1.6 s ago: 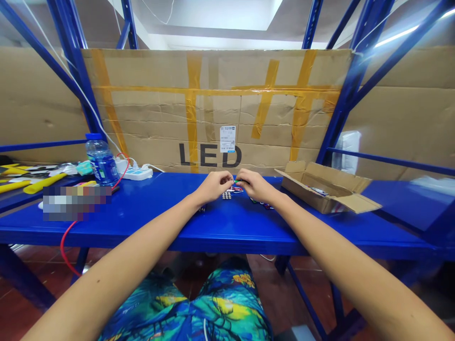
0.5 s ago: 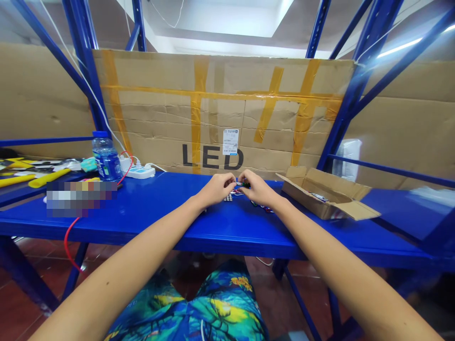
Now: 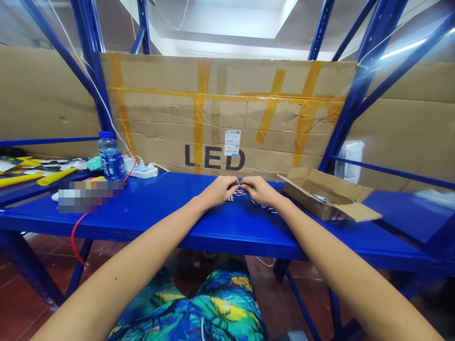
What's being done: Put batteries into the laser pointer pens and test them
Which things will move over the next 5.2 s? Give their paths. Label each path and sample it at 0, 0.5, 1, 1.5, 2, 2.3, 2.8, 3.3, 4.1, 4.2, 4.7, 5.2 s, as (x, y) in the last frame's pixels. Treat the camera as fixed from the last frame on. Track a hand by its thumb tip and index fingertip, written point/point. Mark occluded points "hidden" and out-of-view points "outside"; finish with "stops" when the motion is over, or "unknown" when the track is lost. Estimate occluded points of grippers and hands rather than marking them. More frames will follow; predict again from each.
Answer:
green laser pointer pen: (241, 185) (244, 186) (241, 184) (241, 186) (243, 186) (241, 187) (241, 187) (238, 173) (224, 175) (223, 175) (235, 179) (235, 179)
silver pen end cap: hidden (238, 185) (237, 185) (237, 185) (236, 185) (235, 182) (234, 177) (232, 172) hidden hidden hidden hidden
small carabiner clip: hidden hidden hidden hidden hidden hidden hidden hidden hidden (250, 199) (242, 182) (238, 180)
left hand: (237, 187)/(239, 190) (236, 186)/(238, 189) (236, 185)/(238, 188) (237, 188)/(239, 190) (236, 186)/(238, 189) (237, 188)/(239, 190) (239, 189)/(241, 193) (231, 173)/(229, 175) (225, 163)/(224, 164) (225, 163)/(225, 164) (239, 183)/(241, 178) (236, 180)/(237, 183)
right hand: (243, 186)/(241, 191) (241, 188)/(244, 186) (240, 186)/(242, 187) (243, 187)/(240, 190) (240, 188)/(243, 187) (238, 190)/(243, 190) (241, 191)/(245, 191) (248, 181)/(254, 187) (251, 205)/(256, 203) (251, 207)/(252, 206) (242, 183)/(246, 184) (239, 185)/(237, 190)

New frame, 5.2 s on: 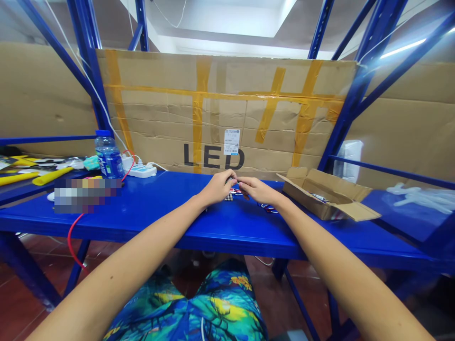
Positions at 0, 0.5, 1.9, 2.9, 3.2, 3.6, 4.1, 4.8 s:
left hand: (235, 180)/(236, 182) (234, 182)/(240, 172) (237, 180)/(237, 171) (213, 152)/(232, 166) stops
right hand: (238, 184)/(236, 189) (242, 177)/(235, 178) (236, 182)/(239, 187) (236, 184)/(241, 191) stops

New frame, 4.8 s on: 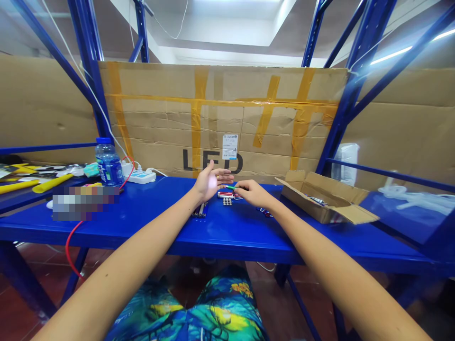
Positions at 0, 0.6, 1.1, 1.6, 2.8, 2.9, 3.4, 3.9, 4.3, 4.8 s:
left hand: (213, 159)/(230, 172) (213, 159)/(231, 173) (213, 159)/(231, 173) (214, 159)/(231, 173) (226, 182)/(227, 182) (225, 184)/(226, 183) (224, 188)/(226, 188) (222, 190)/(224, 191) (225, 192)/(227, 192) (224, 187)/(224, 188)
right hand: (233, 190)/(240, 196) (237, 188)/(240, 194) (240, 185)/(241, 191) (240, 184)/(241, 190) (237, 183)/(236, 183) (237, 184)/(235, 185) (239, 190)/(236, 190) stops

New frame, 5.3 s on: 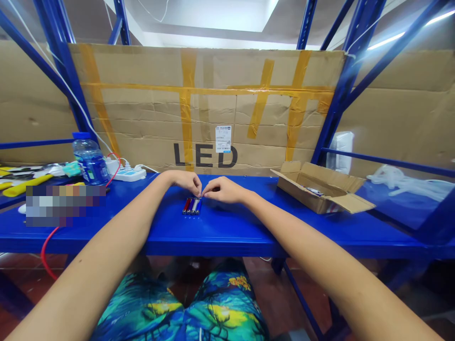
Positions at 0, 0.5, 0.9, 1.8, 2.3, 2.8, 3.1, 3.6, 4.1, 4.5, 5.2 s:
blue laser pointer pen: (200, 205) (205, 198) (228, 193) (234, 189) (232, 190) (232, 191) (232, 193) (232, 193) (232, 192) (234, 192) (230, 189)
left hand: (198, 195)/(199, 197) (202, 195)/(203, 195) (219, 196)/(222, 198) (219, 203)/(219, 203) (222, 192)/(223, 192) (229, 191)/(232, 193) (220, 200)/(223, 202) (223, 204)/(223, 204) (229, 192)/(231, 193) (225, 199)/(229, 200) (228, 186)/(229, 187)
right hand: (207, 196)/(202, 198) (208, 208)/(208, 210) (241, 210)/(237, 206) (237, 194)/(242, 184) (235, 198)/(232, 198) (235, 196)/(232, 197) (239, 197)/(231, 197) (238, 198)/(230, 198) (233, 198)/(230, 198) (238, 196)/(232, 196) (231, 196)/(230, 196)

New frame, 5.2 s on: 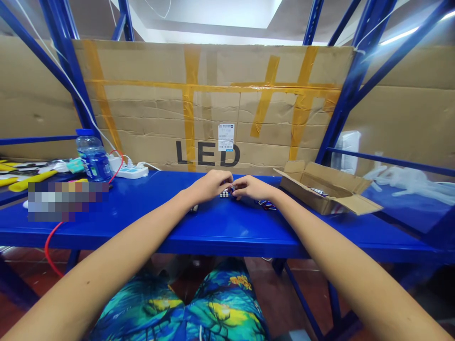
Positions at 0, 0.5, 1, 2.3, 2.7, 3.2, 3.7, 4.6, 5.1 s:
blue laser pointer pen: (232, 188) (224, 175) (224, 176) (234, 180) (231, 179) (229, 173) (207, 173) (226, 177) (225, 177)
silver pen end cap: hidden (206, 197) hidden (226, 178) (226, 178) (224, 173) hidden hidden hidden
left hand: (230, 185)/(231, 186) (225, 176)/(224, 176) (205, 196)/(206, 197) (226, 181)/(225, 182) (227, 182)/(225, 183) (222, 174)/(220, 175) (216, 159)/(213, 161) (229, 181)/(232, 180) (229, 180)/(229, 180)
right hand: (233, 195)/(232, 195) (220, 182)/(221, 187) (223, 180)/(218, 182) (229, 181)/(232, 180) (229, 180)/(229, 186) (235, 168)/(232, 173) (251, 195)/(259, 195) (229, 184)/(231, 184) (229, 178)/(230, 186)

